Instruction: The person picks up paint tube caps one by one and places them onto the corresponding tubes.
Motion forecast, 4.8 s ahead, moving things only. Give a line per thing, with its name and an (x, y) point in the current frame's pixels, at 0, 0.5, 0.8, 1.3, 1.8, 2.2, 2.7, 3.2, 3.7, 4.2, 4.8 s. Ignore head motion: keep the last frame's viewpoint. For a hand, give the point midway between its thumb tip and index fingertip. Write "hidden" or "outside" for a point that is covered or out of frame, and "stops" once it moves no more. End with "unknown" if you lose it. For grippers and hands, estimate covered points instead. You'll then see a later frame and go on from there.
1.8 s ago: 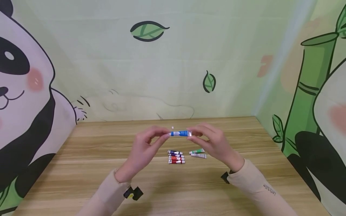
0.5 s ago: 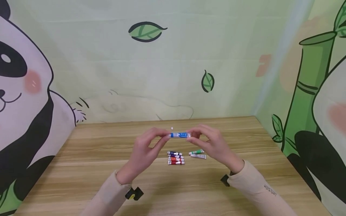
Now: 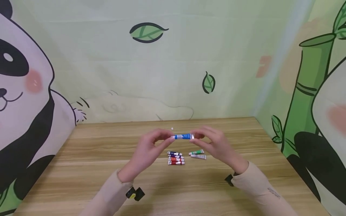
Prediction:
blue paint tube: (183, 137) (192, 142) (196, 147) (198, 157) (199, 161) stops
left hand: (173, 136) (181, 142) (185, 146) (188, 154) (190, 157) (190, 158) (189, 156) (189, 156) (186, 146) (168, 140) (162, 138)
right hand: (188, 137) (194, 142) (197, 146) (199, 155) (200, 160) (200, 159) (200, 157) (201, 156) (203, 149) (212, 146) (216, 151)

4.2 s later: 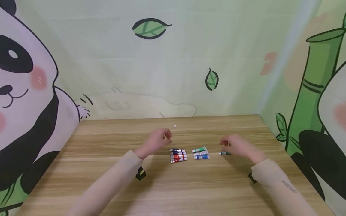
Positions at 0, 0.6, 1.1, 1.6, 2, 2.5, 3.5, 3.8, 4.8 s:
dark green paint tube: (225, 154) (225, 154) (225, 153) (225, 153) (224, 153) (224, 153) (225, 153) (225, 154) (227, 138)
small white tube cap: (175, 126) (175, 126) (175, 126) (175, 126) (175, 126) (176, 125) hidden hidden (162, 108)
left hand: (170, 137) (165, 135) (166, 128) (171, 123) (173, 124) (174, 125) (172, 125) (170, 127) (162, 108)
right hand: (215, 144) (219, 149) (218, 151) (218, 151) (218, 151) (219, 151) (219, 151) (219, 151) (221, 138)

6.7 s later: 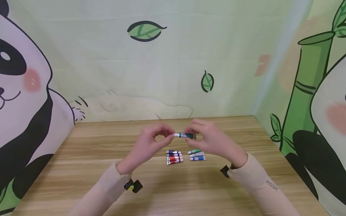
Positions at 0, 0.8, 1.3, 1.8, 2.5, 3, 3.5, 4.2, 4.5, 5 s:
dark green paint tube: (185, 136) (185, 138) (185, 139) (185, 139) (184, 140) (184, 141) (183, 142) (179, 140) stops
small white tube cap: (175, 135) (174, 138) (176, 139) (175, 139) (174, 139) (176, 141) (175, 142) (171, 139) (171, 140) (172, 142)
left hand: (173, 134) (174, 137) (175, 137) (175, 138) (175, 138) (174, 142) (173, 143) (170, 139) (169, 140) (170, 142)
right hand: (183, 136) (182, 139) (182, 139) (182, 139) (181, 140) (181, 141) (179, 142) (178, 141) (179, 142) (181, 142)

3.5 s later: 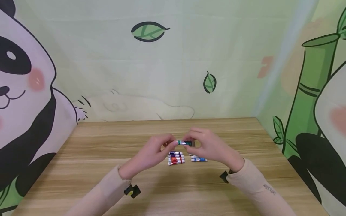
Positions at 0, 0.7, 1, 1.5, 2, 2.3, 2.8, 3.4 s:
dark green paint tube: (185, 143) (181, 141) (180, 142) (181, 143) (186, 146) (195, 152) (199, 160) (199, 165)
small white tube cap: (177, 142) (173, 139) (173, 140) (174, 142) (179, 147) (187, 153) (192, 160) (193, 165)
left hand: (175, 143) (172, 139) (172, 141) (172, 143) (179, 147) (185, 151) (188, 158) (188, 161)
right hand: (181, 143) (180, 141) (181, 142) (183, 142) (189, 144) (194, 150) (198, 158) (198, 161)

